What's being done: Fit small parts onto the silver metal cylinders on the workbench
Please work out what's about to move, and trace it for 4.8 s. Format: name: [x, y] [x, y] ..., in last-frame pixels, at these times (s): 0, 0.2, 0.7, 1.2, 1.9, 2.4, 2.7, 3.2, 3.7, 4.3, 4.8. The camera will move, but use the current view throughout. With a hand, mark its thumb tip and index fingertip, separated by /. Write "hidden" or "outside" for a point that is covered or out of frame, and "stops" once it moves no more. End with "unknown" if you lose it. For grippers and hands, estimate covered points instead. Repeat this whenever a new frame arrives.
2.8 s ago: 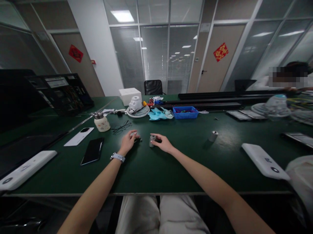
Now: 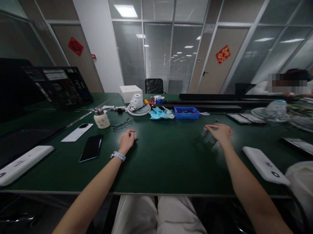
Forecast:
silver metal cylinder: [214, 139] [214, 139] [214, 139] [207, 137] [153, 137] [152, 137] [152, 138] [158, 137] [175, 134] [215, 137] [214, 138]
small dark metal part: [206, 126] [206, 126] hidden hidden hidden hidden hidden [141, 137] stops
left hand: [133, 132]/[135, 132] [133, 132]/[136, 132] [134, 133]/[136, 132] [136, 132]/[138, 131] [151, 135]/[149, 127] [143, 132]/[139, 126] [142, 137]/[138, 127] [138, 133]/[133, 126] [139, 133]/[135, 127] [139, 133]/[135, 127] [126, 136]/[130, 132]
right hand: [207, 125]/[209, 125] [207, 125]/[209, 125] [213, 135]/[215, 128] [205, 141]/[203, 135] [150, 142]/[150, 134] [148, 143]/[151, 135] [147, 143]/[153, 133] [155, 141]/[154, 134] [177, 132]/[172, 128] [209, 136]/[217, 130] [150, 140]/[150, 136]

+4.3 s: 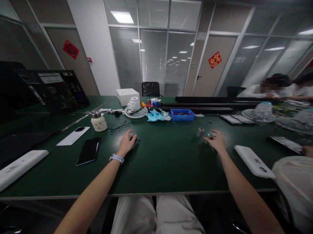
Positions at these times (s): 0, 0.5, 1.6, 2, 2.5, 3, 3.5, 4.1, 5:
silver metal cylinder: [201, 132] [201, 132] [201, 132] [201, 132] [187, 128] [148, 135] [147, 138] [147, 138] [160, 138]
small dark metal part: [139, 139] [139, 139] [210, 132] hidden hidden hidden hidden [138, 140] [138, 140]
left hand: [136, 136]/[133, 130] [124, 138]/[128, 135] [128, 139]/[132, 139] [128, 139]/[132, 139] [130, 138]/[134, 139] [144, 135]/[144, 132] [141, 133]/[138, 129] [132, 133]/[132, 132] [133, 134]/[133, 132]
right hand: [204, 137]/[211, 130] [147, 142]/[148, 138] [210, 133]/[211, 133] [202, 132]/[207, 126] [184, 131]/[183, 125] [145, 141]/[144, 131] [145, 143]/[146, 137] [144, 143]/[149, 138] [161, 137]/[158, 134]

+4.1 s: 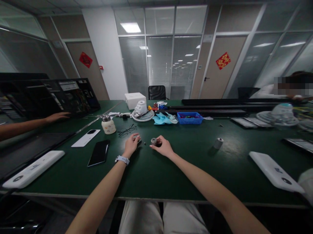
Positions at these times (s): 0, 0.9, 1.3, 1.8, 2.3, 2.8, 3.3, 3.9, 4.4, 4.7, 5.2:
silver metal cylinder: [154, 142] [167, 142] [176, 138] [201, 131] [200, 134] [204, 135] stops
silver metal cylinder: [218, 143] [218, 143] [218, 143] [218, 143] [218, 143] [218, 143] [218, 143] [218, 143] [218, 143] [218, 143] [211, 138]
small dark metal part: [145, 143] [145, 143] [145, 143] [145, 143] [145, 143] [145, 143] [144, 143] [205, 129] [205, 131] hidden hidden
left hand: [139, 136]/[139, 135] [140, 137]/[140, 135] [140, 138]/[140, 136] [141, 138]/[141, 137] [141, 138]/[141, 137] [138, 137]/[139, 136] [138, 138]/[140, 136] [136, 139]/[140, 142] [137, 140]/[141, 145] stops
right hand: [151, 147]/[155, 142] [168, 141]/[164, 138] [172, 137]/[173, 135] [198, 131]/[201, 126] [201, 133]/[199, 128] [149, 143]/[151, 140] [144, 144]/[145, 143] [207, 128]/[208, 130] [208, 130]/[208, 130] unknown

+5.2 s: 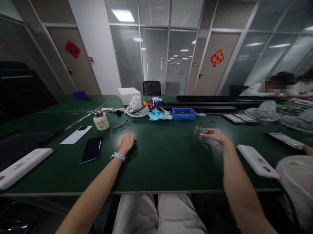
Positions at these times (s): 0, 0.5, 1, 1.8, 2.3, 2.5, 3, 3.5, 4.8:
silver metal cylinder: [203, 133] [152, 137] [150, 138] [153, 139] [167, 137] [166, 138] [185, 129] [209, 136] [209, 136]
small dark metal part: hidden hidden hidden [141, 140] [141, 140] [141, 140] [141, 140] [141, 140] [209, 125]
left hand: [133, 136]/[136, 141] [149, 137]/[147, 131] [149, 132]/[144, 126] [139, 134]/[137, 131] [139, 134]/[137, 132] [139, 134]/[137, 132] [140, 135]/[138, 133] [138, 134]/[138, 133] [129, 135]/[133, 139]
right hand: [201, 135]/[199, 130] [148, 141]/[147, 133] [147, 144]/[149, 134] [150, 141]/[152, 136] [166, 130]/[164, 133] [165, 131]/[163, 132] [182, 131]/[182, 126] [206, 136]/[209, 132] [209, 126]/[210, 125]

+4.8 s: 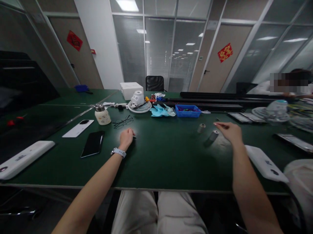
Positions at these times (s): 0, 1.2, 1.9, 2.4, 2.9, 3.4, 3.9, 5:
silver metal cylinder: [202, 128] [200, 126] [153, 134] [151, 136] [162, 133] [174, 132] [178, 129] [203, 129]
small dark metal part: [214, 124] hidden hidden hidden hidden hidden hidden [142, 136]
left hand: [131, 130]/[135, 135] [132, 131]/[136, 136] [152, 134]/[149, 127] [144, 135]/[140, 128] [144, 133]/[139, 126] [143, 133]/[140, 128] [143, 133]/[141, 129] [130, 128]/[130, 126]
right hand: [215, 124]/[215, 123] [194, 127]/[198, 119] [148, 140]/[150, 129] [146, 142]/[150, 132] [159, 134]/[158, 129] [171, 126]/[168, 128] [176, 122]/[175, 124] [155, 131]/[155, 128]

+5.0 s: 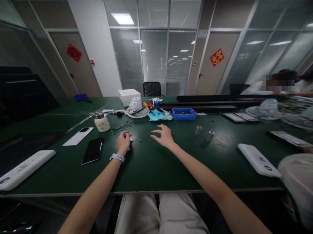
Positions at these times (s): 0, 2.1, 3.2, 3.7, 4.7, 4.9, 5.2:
silver metal cylinder: [210, 136] [210, 136] [153, 141] [152, 141] [164, 136] [171, 139] [172, 140]
left hand: [128, 133]/[129, 132] [132, 135]/[133, 134] [152, 139]/[150, 133] [143, 133]/[138, 128] [139, 135]/[138, 133] stops
right hand: [153, 135]/[153, 132] [206, 135]/[211, 127] [150, 145]/[150, 140] [150, 146]/[151, 139] [162, 135]/[161, 134] [167, 132]/[166, 134] [166, 134]/[167, 134]

